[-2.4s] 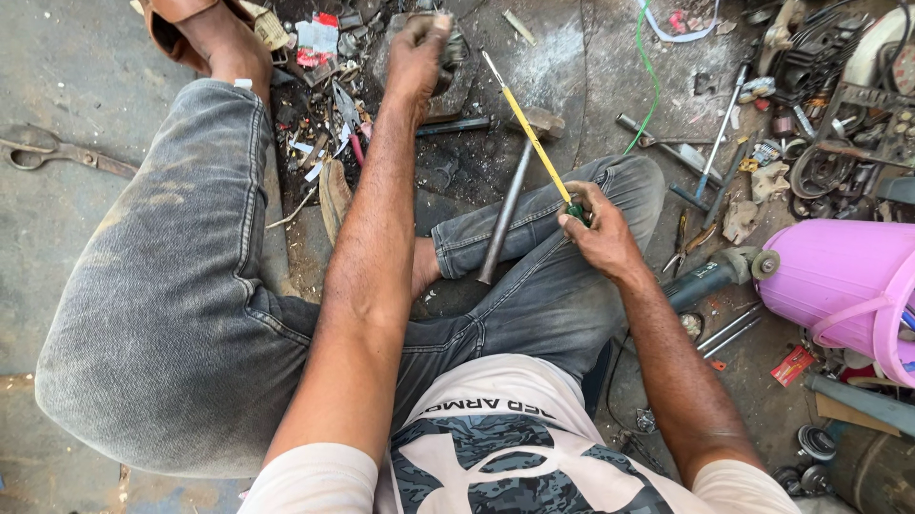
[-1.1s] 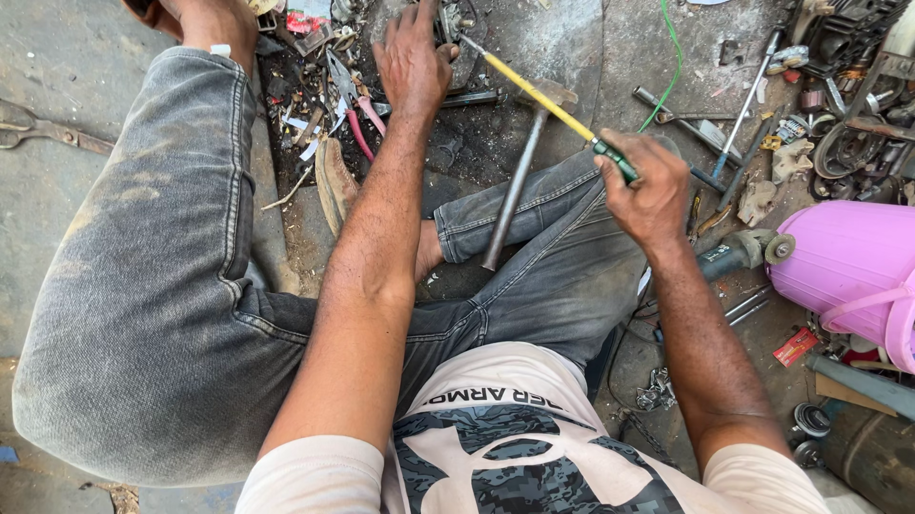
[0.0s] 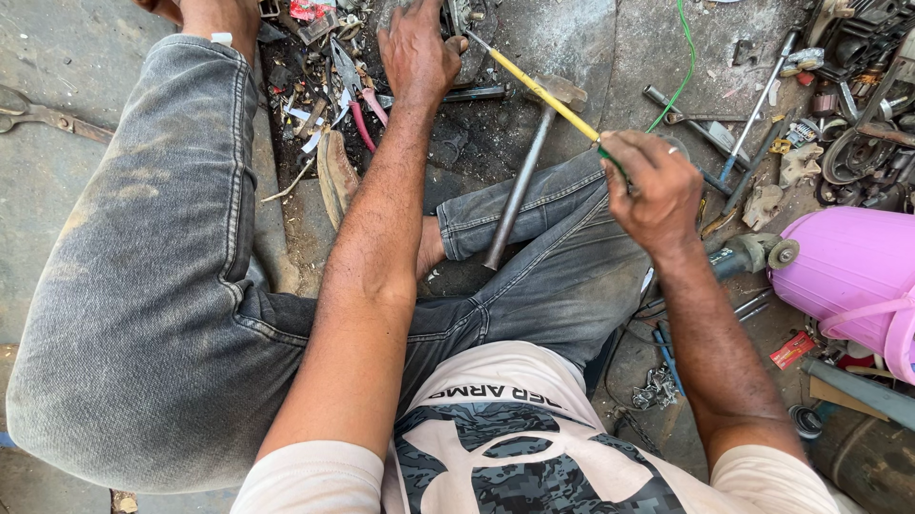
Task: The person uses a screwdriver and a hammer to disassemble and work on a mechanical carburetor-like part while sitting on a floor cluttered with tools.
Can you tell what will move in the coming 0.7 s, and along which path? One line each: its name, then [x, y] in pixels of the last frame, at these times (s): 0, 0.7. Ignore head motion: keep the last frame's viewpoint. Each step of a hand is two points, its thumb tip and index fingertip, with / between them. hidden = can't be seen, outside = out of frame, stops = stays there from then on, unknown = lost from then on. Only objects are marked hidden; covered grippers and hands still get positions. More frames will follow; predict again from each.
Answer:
yellow screwdriver with green handle: [563, 111] [610, 28]
right hand: [600, 153]/[603, 140] [668, 23]/[676, 41]

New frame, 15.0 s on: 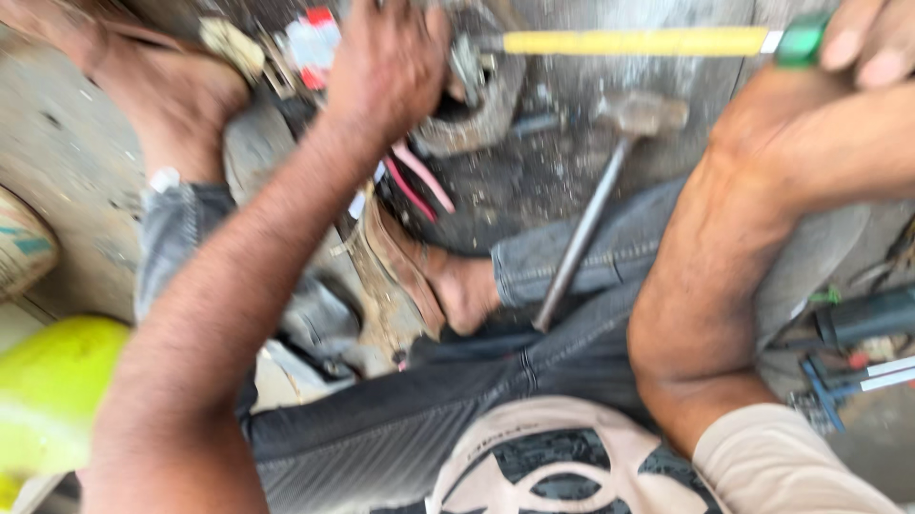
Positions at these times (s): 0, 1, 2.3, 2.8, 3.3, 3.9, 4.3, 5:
yellow screwdriver with green handle: [686, 43] [700, 53] [725, 29] [675, 12] [667, 13] [665, 11] [662, 17] [656, 2]
carburetor-like metal part with flat plate: hidden [469, 77] [470, 73] [467, 61] [467, 53] stops
right hand: outside/[883, 66] outside/[907, 82] outside outside [795, 0]/outside outside [738, 20]/outside [719, 5]/outside

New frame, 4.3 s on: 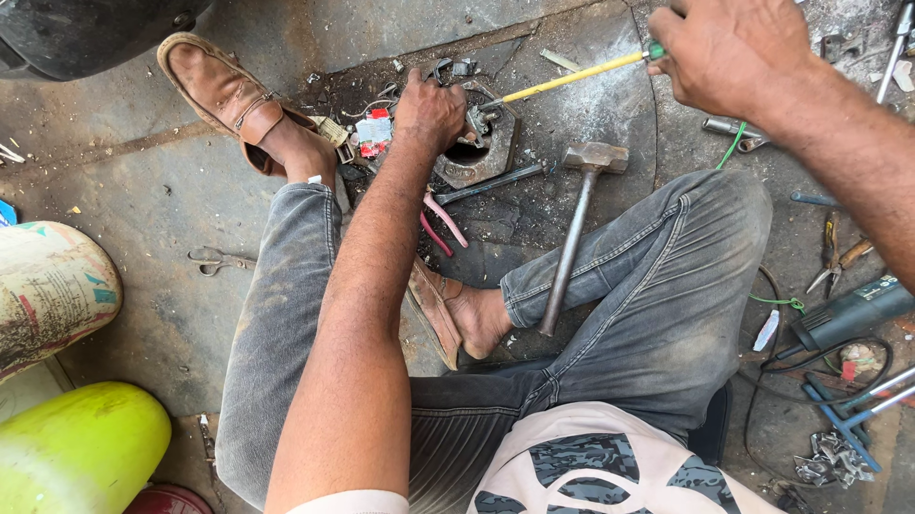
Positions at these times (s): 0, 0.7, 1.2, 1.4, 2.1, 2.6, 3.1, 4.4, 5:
yellow screwdriver with green handle: [603, 67] [600, 64] [585, 67] [583, 66] [583, 72] [570, 67] [568, 71] stops
right hand: [652, 62]/[666, 31] [642, 61]/[653, 49] [608, 69]/[622, 56] [613, 60]/[612, 54] [592, 65]/[599, 55] [591, 66]/[598, 52] [594, 64]/[583, 48] [586, 67]/[581, 58] [586, 68]/[577, 55]

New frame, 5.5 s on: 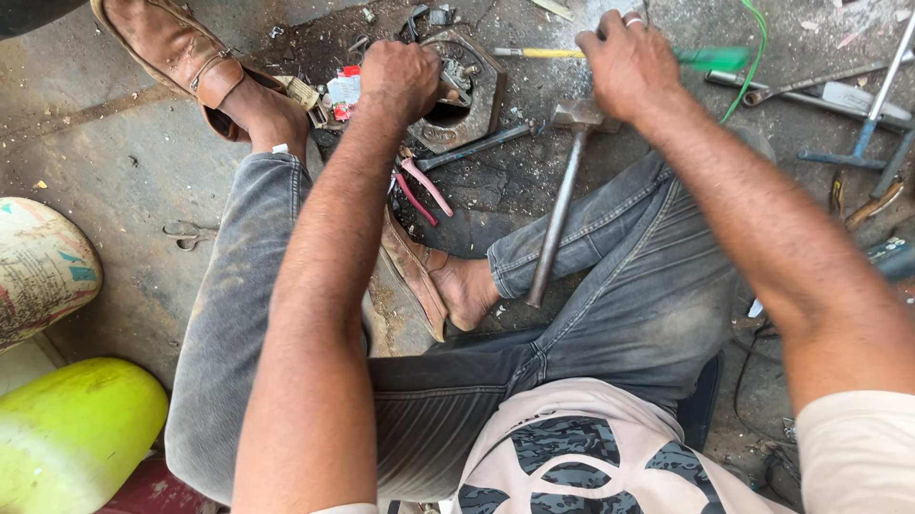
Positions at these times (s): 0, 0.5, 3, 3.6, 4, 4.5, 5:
yellow screwdriver with green handle: [600, 54] [492, 200] stops
carburetor-like metal part with flat plate: [452, 79] [450, 65] [431, 78] [509, 132] [512, 130] [509, 113] [455, 13]
small cylindrical metal housing: hidden hidden [515, 117] [528, 166] [527, 177] [552, 169] [558, 168]
left hand: [442, 90]/[406, 75] [430, 52]/[409, 58] [428, 95]/[395, 82] [476, 151]/[489, 107] [480, 125]/[481, 102] [469, 117]/[488, 98] [398, 29]/[426, 16]
right hand: [601, 76]/[584, 42] [492, 155]/[496, 122] [532, 131]/[528, 125] [556, 147]/[532, 182] [559, 153]/[524, 193] [538, 182]/[556, 94] [541, 201]/[561, 139]

